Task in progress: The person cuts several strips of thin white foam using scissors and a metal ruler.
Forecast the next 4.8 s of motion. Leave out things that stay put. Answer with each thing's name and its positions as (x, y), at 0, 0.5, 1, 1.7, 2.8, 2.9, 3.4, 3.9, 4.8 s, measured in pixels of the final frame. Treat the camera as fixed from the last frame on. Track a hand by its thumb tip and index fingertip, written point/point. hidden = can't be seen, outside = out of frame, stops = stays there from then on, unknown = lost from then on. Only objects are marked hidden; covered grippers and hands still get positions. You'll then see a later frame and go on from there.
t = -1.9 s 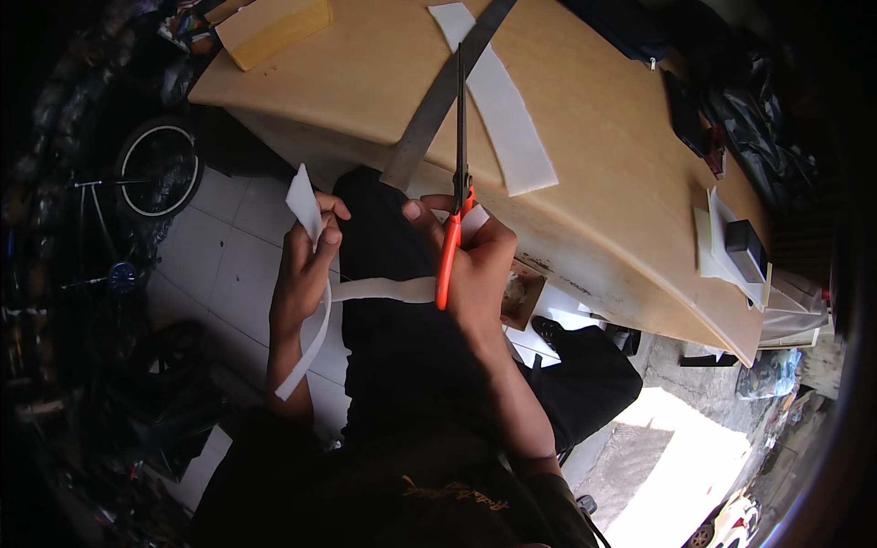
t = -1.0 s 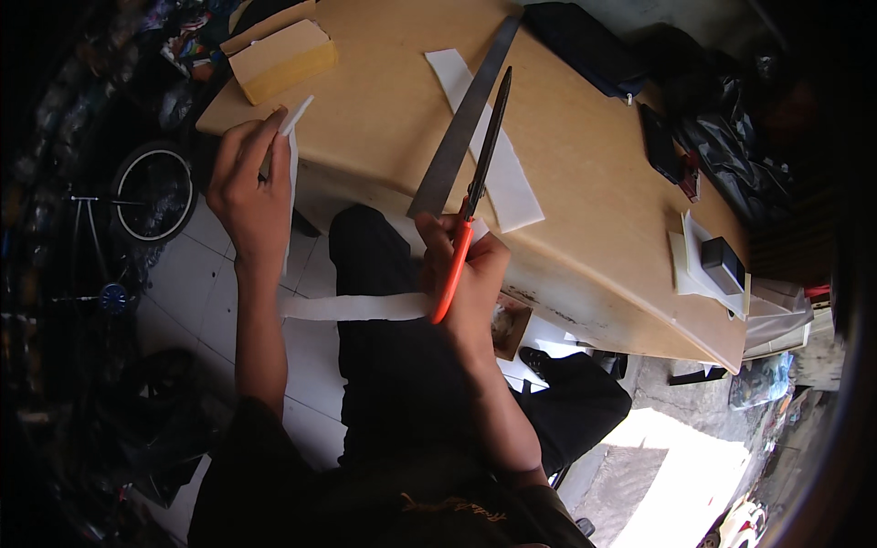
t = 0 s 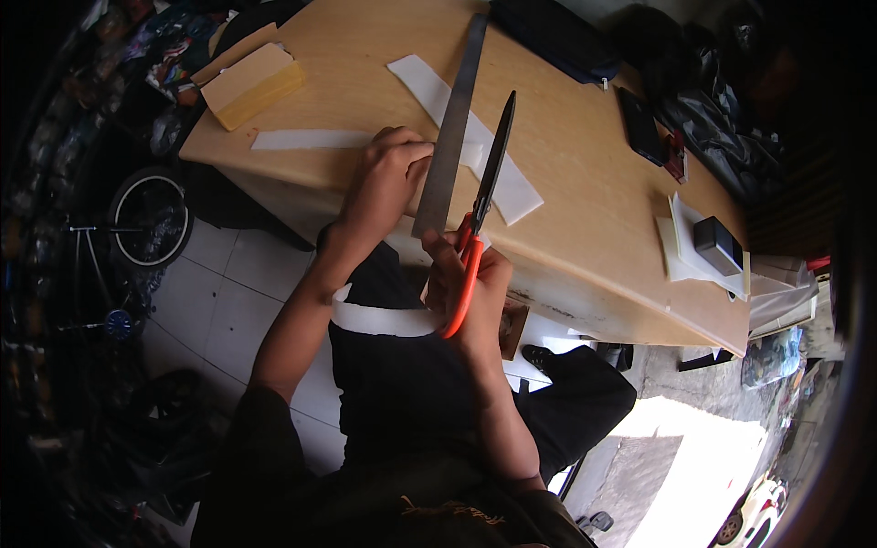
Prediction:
orange-handled scissors: (480, 212) (471, 226) (517, 309) (576, 354) (516, 350) (513, 354) (538, 353) (523, 352) (509, 347)
metal ruler: (455, 123) (456, 129) (452, 181) stops
narrow white foam strip: (359, 138) (360, 141) (380, 137) stops
narrow white foam strip: (404, 322) (409, 326) (445, 386) (491, 374) (461, 355) (462, 355) (432, 353) (445, 349) (439, 345)
left hand: (426, 158)/(432, 143) (425, 156)/(422, 147) (474, 309)/(486, 295) (506, 379)/(515, 353) (482, 367)/(476, 370) (486, 368)/(479, 369) (491, 317)/(491, 322) (484, 313)/(485, 316) (484, 317)/(483, 320)
right hand: (431, 234)/(434, 250) (433, 247)/(436, 271) (460, 327)/(470, 333) (535, 349)/(531, 349) (502, 363)/(516, 365) (506, 367)/(518, 365) (528, 361)/(535, 374) (514, 361)/(528, 373) (502, 352)/(508, 357)

